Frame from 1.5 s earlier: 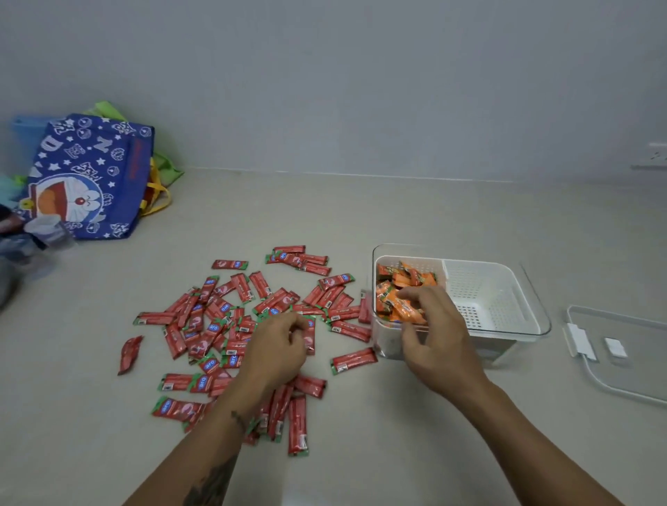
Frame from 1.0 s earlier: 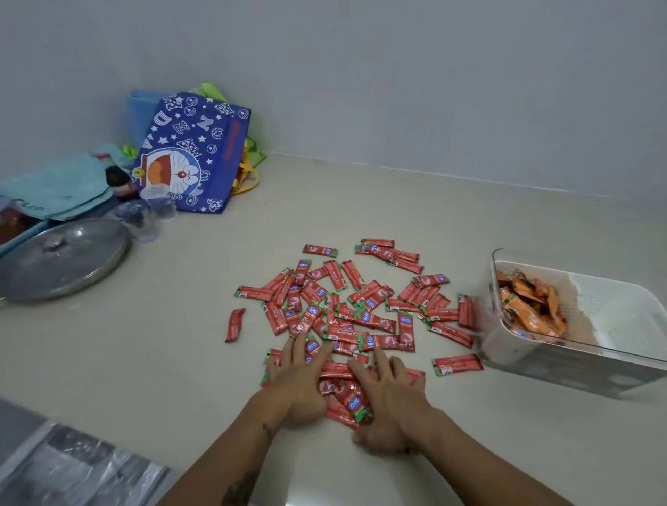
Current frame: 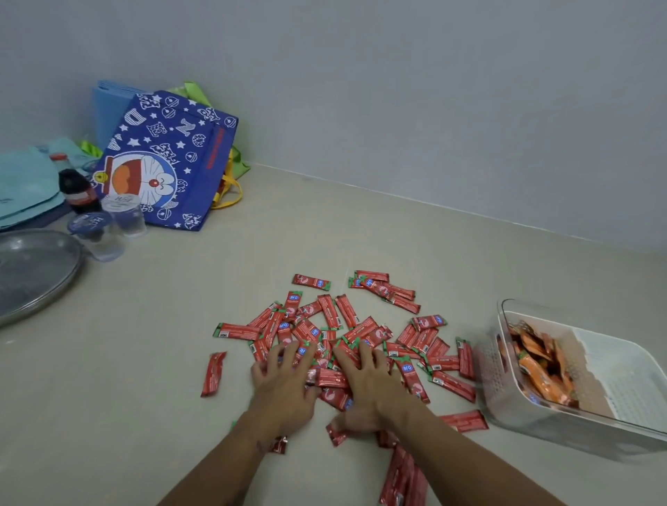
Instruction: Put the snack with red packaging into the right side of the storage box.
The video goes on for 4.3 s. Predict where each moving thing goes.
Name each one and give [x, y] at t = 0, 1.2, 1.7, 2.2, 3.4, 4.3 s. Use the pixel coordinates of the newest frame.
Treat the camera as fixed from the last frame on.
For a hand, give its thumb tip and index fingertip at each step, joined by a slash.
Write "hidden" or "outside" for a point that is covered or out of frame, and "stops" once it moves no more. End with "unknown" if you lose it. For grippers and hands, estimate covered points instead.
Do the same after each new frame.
bunch of red snack packets: [302, 360] [308, 349] [369, 330] [566, 367] outside hidden
bunch of red snack packets: [351, 360] [361, 365] [468, 304] outside [611, 392] [611, 392]
bunch of red snack packets: [403, 480] [403, 480] [403, 480] [403, 480] [605, 412] [547, 444]
left hand: [320, 380]/[313, 336] [296, 364]/[307, 329] [359, 344]/[382, 309] [547, 376]/[576, 340] [663, 346]/outside [654, 360]/[658, 329]
right hand: [330, 421]/[336, 341] [352, 365]/[350, 345] [468, 327]/[465, 312] outside [655, 454]/[641, 429] [656, 447]/[636, 421]

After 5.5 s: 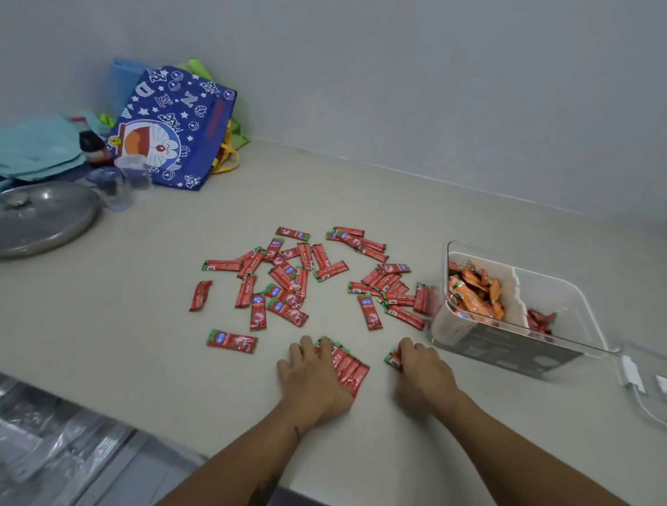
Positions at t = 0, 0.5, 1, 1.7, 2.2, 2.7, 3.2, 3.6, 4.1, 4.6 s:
bunch of red snack packets: [342, 367] [349, 357] [326, 328] [303, 319] [330, 306] [328, 318] [346, 296] [419, 280] [493, 302] [549, 269]
bunch of red snack packets: [396, 359] [398, 345] [358, 347] [359, 307] [387, 298] [382, 302] [386, 290] [536, 264] [546, 313] [568, 318]
left hand: [352, 390]/[324, 335] [347, 367]/[327, 330] [326, 328]/[330, 314] [301, 315]/[305, 308] [329, 301]/[337, 292] [322, 312]/[338, 300] [343, 302]/[353, 282] [427, 290]/[437, 273] [524, 313]/[530, 305] [585, 277]/[580, 274]
right hand: [404, 377]/[403, 355] [400, 357]/[398, 348] [359, 348]/[361, 332] [361, 308]/[365, 299] [385, 314]/[395, 289] [388, 316]/[390, 297] [383, 296]/[389, 288] [534, 280]/[542, 267] [563, 316]/[565, 283] [564, 363]/[560, 346]

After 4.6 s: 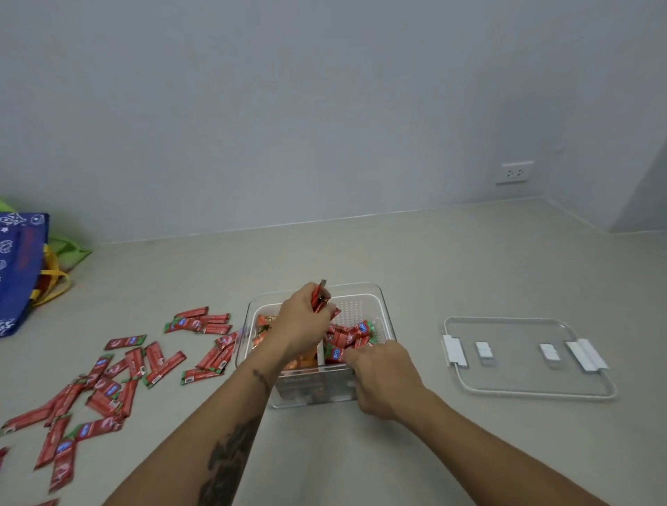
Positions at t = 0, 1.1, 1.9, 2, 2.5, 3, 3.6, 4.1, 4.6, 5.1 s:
bunch of red snack packets: hidden hidden hidden hidden [36, 461] [39, 443] [43, 433] outside [39, 400] [74, 401]
bunch of red snack packets: hidden hidden hidden hidden [87, 434] [100, 403] [113, 393] [110, 390] [112, 397] [161, 362]
left hand: [333, 300]/[331, 298] [228, 347]/[241, 339] [35, 494]/outside [41, 494]/[6, 500] [48, 468]/[31, 458] [38, 448]/[36, 448] [43, 451]/[32, 446] outside [40, 409]/[34, 395] [66, 414]/[64, 403]
right hand: [356, 383]/[352, 367] [291, 344]/[294, 336] [100, 447]/[100, 410] [89, 449]/[94, 414] [94, 440]/[85, 423] [90, 411]/[122, 368] [121, 395]/[118, 390] [112, 391]/[113, 379] [117, 404]/[125, 387] [152, 369]/[185, 349]

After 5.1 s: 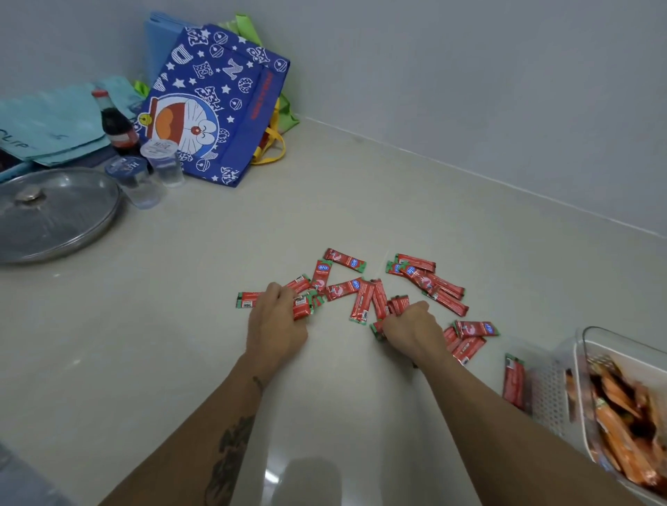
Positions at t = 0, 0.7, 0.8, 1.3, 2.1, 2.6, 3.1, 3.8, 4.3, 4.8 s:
bunch of red snack packets: [301, 307] [290, 325] [292, 335] [297, 378] [291, 374] [337, 384] outside outside outside outside
bunch of red snack packets: [392, 313] [365, 298] [367, 303] [385, 327] [366, 318] [430, 382] outside outside outside outside
left hand: [294, 318]/[291, 303] [275, 343]/[277, 320] [278, 353]/[281, 329] [284, 410]/[286, 372] [285, 395]/[283, 361] [330, 396]/[333, 374] [664, 469]/outside outside outside outside
right hand: [387, 320]/[417, 310] [365, 320]/[379, 304] [368, 327]/[382, 310] [382, 347]/[391, 346] [366, 346]/[376, 318] [440, 423]/[440, 396] outside outside outside outside

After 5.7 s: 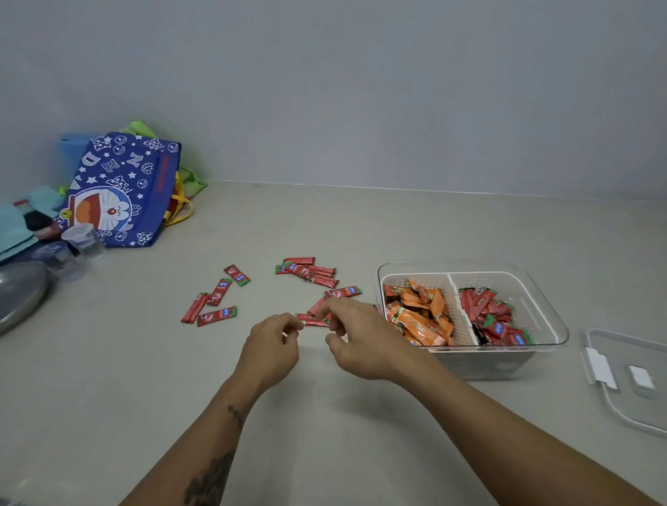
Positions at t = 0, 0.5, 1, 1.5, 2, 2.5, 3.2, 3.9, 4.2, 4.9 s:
bunch of red snack packets: hidden [312, 320] [293, 315] [241, 317] [237, 315] [229, 325] [198, 294] [234, 281] [240, 291] [243, 294]
bunch of red snack packets: hidden [365, 310] [328, 317] [316, 303] [298, 304] [290, 309] [280, 317] [281, 280] [293, 267] [297, 290]
left hand: [291, 330]/[304, 327] [304, 327]/[308, 303] [279, 314]/[291, 296] [226, 323]/[231, 310] [220, 318]/[228, 309] [226, 331]/[219, 315] [195, 304]/[189, 295] [229, 285]/[222, 272] [224, 301]/[232, 284] [223, 303]/[232, 294]
right hand: [328, 335]/[318, 315] [336, 337]/[350, 314] [316, 288]/[336, 279] [320, 313]/[325, 294] [302, 298]/[296, 284] [279, 319]/[284, 297] [275, 318]/[277, 306] [275, 281]/[276, 265] [291, 270]/[290, 257] [297, 297]/[291, 280]

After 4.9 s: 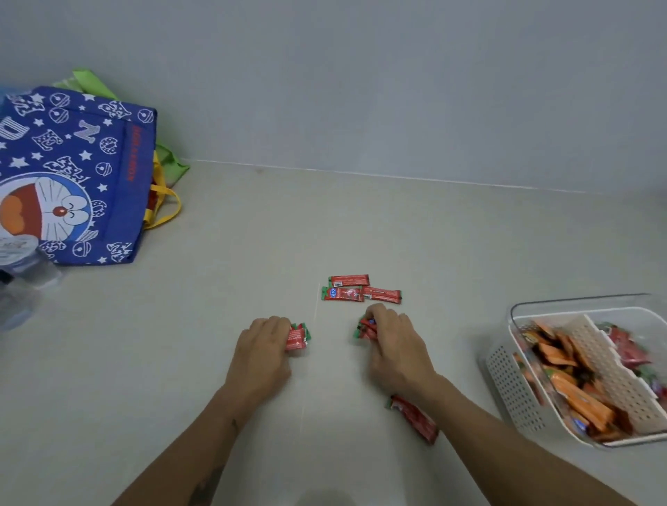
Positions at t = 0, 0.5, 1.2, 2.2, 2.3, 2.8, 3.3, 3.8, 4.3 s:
bunch of red snack packets: [295, 337] [498, 350] outside outside hidden hidden hidden hidden hidden
bunch of red snack packets: [368, 328] [629, 325] outside outside hidden hidden hidden hidden hidden
red snack packet: [414, 418] [414, 418] [414, 418] [414, 418] [414, 418] [414, 418] [395, 354] [372, 295] [386, 349]
small bunch of red snack packets: [347, 289] [347, 289] [347, 289] [347, 289] [347, 289] [347, 289] [347, 289] [357, 292] [340, 354]
left hand: [274, 357]/[284, 341] [488, 368]/[494, 361] outside [636, 402]/[661, 404] [585, 408]/[612, 408] [378, 428]/[393, 423] [329, 361]/[340, 352] [350, 303]/[355, 282] [324, 365]/[335, 355]
right hand: [380, 343]/[368, 320] [652, 355]/[653, 319] outside outside outside [443, 431]/[425, 387] [406, 372]/[399, 357] [382, 311]/[374, 291] [399, 360]/[389, 344]

